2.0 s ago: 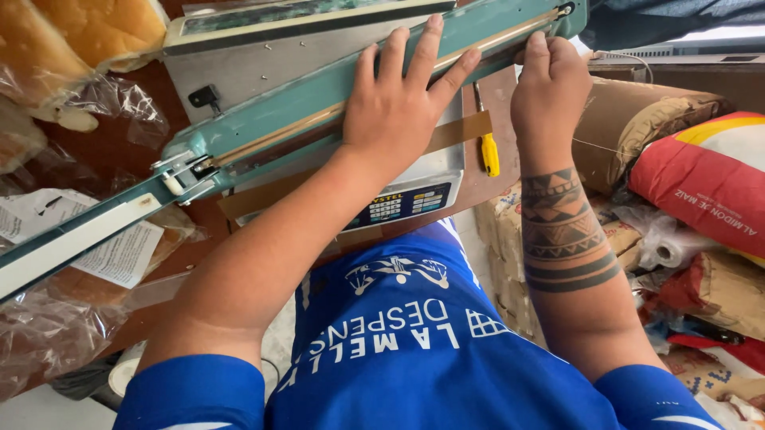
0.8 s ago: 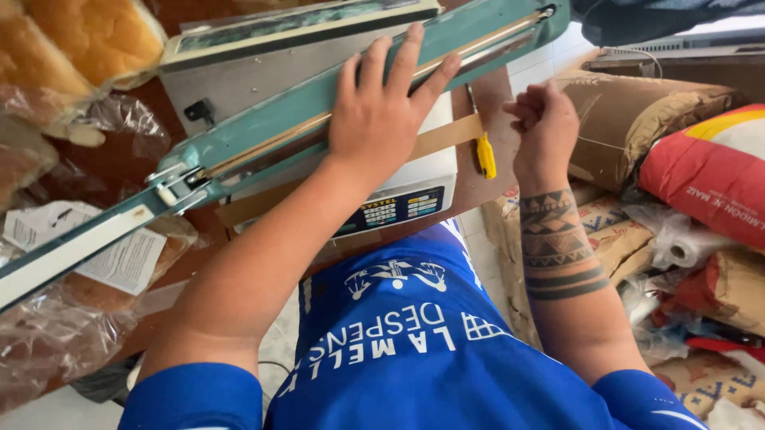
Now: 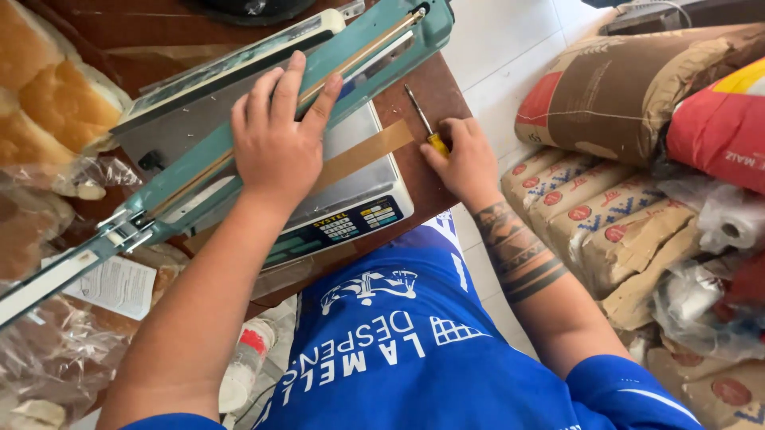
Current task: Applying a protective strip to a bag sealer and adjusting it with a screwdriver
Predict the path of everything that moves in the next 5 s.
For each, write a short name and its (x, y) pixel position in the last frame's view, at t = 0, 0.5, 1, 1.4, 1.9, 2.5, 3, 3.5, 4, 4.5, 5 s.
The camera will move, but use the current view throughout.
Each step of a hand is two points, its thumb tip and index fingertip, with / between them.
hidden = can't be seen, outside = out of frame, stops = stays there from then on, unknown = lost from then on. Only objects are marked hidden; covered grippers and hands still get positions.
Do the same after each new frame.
teal bag sealer: (253, 146) (246, 150) (238, 153) (237, 148) (243, 143) (251, 138) (253, 133) (249, 136) (244, 140) stops
left hand: (308, 100)/(340, 73) (303, 104)/(341, 75) (305, 103)/(340, 75) (310, 102)/(340, 71) (354, 77)/(349, 36) (384, 57)/(378, 15) (384, 63)/(380, 17) (385, 66)/(377, 20) (379, 66)/(375, 18) (379, 74)/(377, 20) (377, 77)/(377, 21)
right hand: (425, 148)/(441, 130) (451, 113)/(455, 106) (404, 38)/outside (400, 40)/outside (399, 40)/outside (403, 40)/outside (459, 74)/(464, 62) (409, 41)/(455, 18) (407, 44)/outside (407, 47)/outside (416, 44)/outside

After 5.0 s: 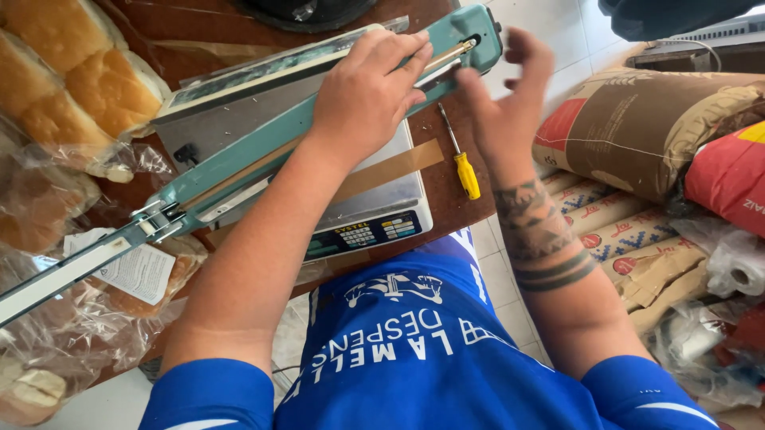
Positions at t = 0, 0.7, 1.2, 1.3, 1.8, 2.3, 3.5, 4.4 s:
left hand: (418, 98)/(429, 48) (422, 98)/(431, 46) (423, 96)/(428, 45) (423, 96)/(430, 46) (422, 99)/(427, 49) (422, 98)/(424, 47) (422, 98)/(421, 48) (411, 65)/(420, 46)
right hand: (462, 72)/(512, 32) (561, 374)/(564, 373) (495, 131)/(511, 125) (490, 120)/(506, 116) (458, 101)/(459, 94) (444, 88)/(445, 86) (438, 83)/(443, 88) (443, 85)/(448, 85)

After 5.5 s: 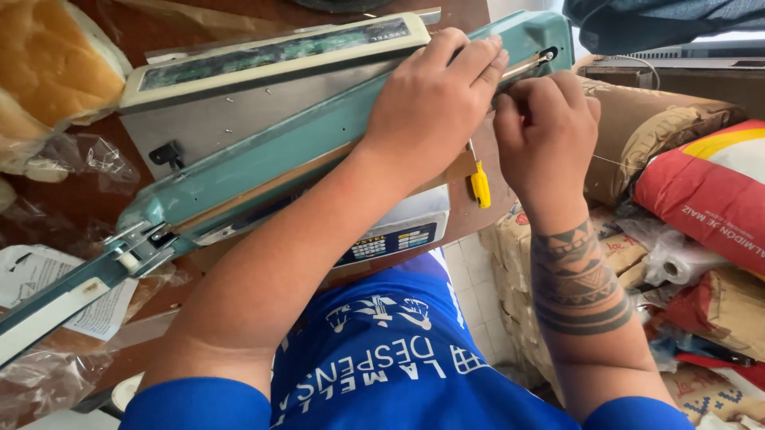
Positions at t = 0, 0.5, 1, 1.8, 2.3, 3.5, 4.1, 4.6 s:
left hand: (479, 75)/(499, 52) (479, 77)/(500, 52) (478, 77)/(498, 52) (480, 76)/(500, 51) (483, 76)/(501, 51) (481, 79)/(501, 52) (486, 87)/(502, 57) (477, 109)/(511, 59)
right hand: (514, 100)/(513, 106) (513, 99)/(516, 104) (512, 98)/(512, 99) (517, 93)/(516, 103) (520, 93)/(517, 117) (511, 101)/(505, 119) (512, 99)/(514, 105) (534, 127)/(543, 119)

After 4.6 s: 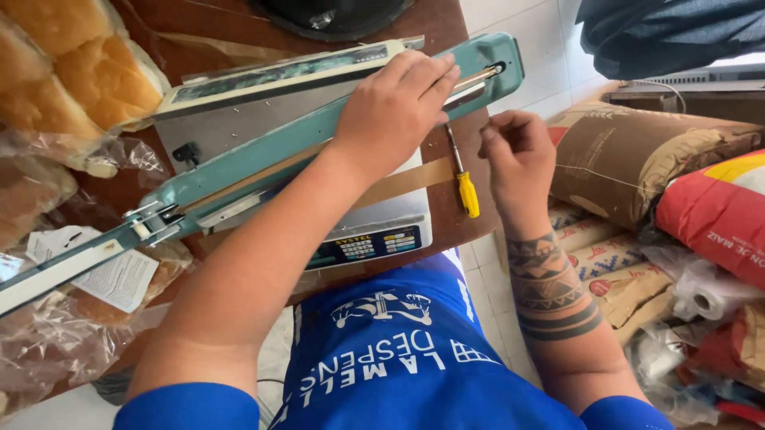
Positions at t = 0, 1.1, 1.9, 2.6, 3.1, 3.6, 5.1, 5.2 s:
teal bag sealer: (293, 158) (315, 160) (312, 159) (306, 152) (296, 153) (292, 154) stops
left hand: (437, 117)/(454, 71) (453, 106)/(458, 104) (458, 102)/(456, 100) (449, 103)/(447, 101) (449, 97)/(447, 82) stops
right hand: (490, 133)/(496, 125) (470, 142)/(469, 107) (472, 122)/(474, 120) (467, 113)/(470, 113) (464, 110)/(466, 110) (461, 110)/(464, 111) stops

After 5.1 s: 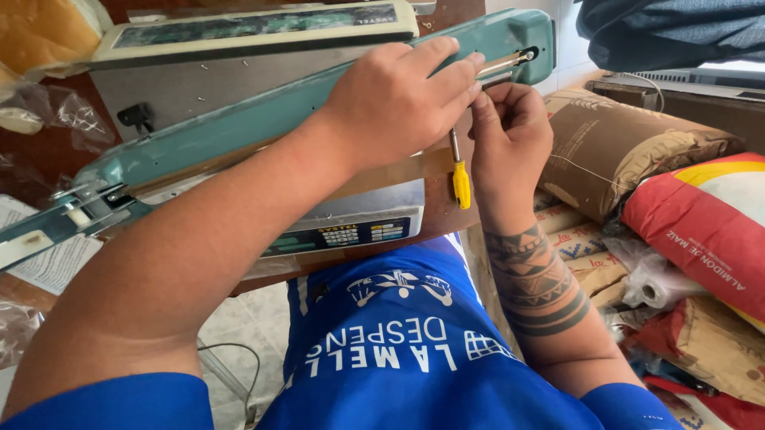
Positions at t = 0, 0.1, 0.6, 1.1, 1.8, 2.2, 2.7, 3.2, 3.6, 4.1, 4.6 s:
teal bag sealer: (275, 136) (276, 136) (276, 136) (276, 135) (276, 136) (276, 136) (287, 131) (324, 138) (365, 145) (370, 152) (320, 153)
left hand: (474, 84)/(475, 68) (474, 87)/(477, 64) (476, 85)/(478, 60) (473, 84)/(477, 62) (473, 83)/(477, 60) (473, 82)/(477, 61) (482, 79)/(479, 68) (484, 92)/(495, 92) (488, 106)/(513, 78) (493, 110)/(513, 79) (466, 110)/(499, 82)
right hand: (479, 92)/(487, 106) (483, 92)/(487, 107) (480, 88)/(487, 102) (481, 91)/(485, 105) (485, 95)/(488, 104) (485, 95)/(486, 104) (538, 109)/(528, 121) (529, 131)/(520, 135) (498, 135)/(499, 135) (427, 135)/(444, 133) (479, 142)/(481, 142)

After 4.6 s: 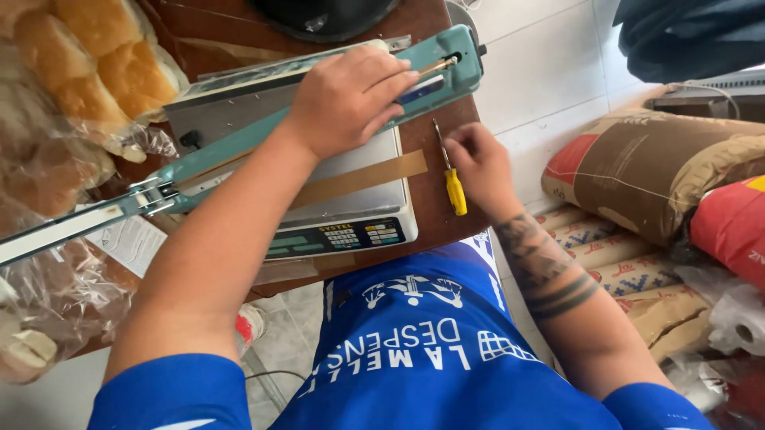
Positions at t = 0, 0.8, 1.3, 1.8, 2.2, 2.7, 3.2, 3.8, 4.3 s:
teal bag sealer: (275, 141) (251, 140) (247, 138) (256, 135) (259, 134) (260, 135) (259, 136) (264, 129) (269, 124)
yellow-handled screwdriver: (452, 177) (452, 177) (452, 177) (452, 177) (452, 177) (452, 177) (469, 163) (446, 136) (446, 136)
left hand: (401, 106)/(413, 76) (381, 86)/(382, 102) (384, 100)/(383, 107) (384, 110)/(388, 109) (381, 101)/(389, 106) (387, 96)/(390, 95) (390, 85)/(387, 92) (387, 86)/(384, 95) (390, 94)/(388, 94)
right hand: (449, 144)/(452, 144) (420, 123)/(428, 112) (413, 112)/(423, 105) (416, 130)/(416, 103) (419, 134)/(422, 108) (435, 156)/(463, 146) (471, 172)/(463, 152) (456, 146)/(438, 124) (456, 148)/(437, 124)

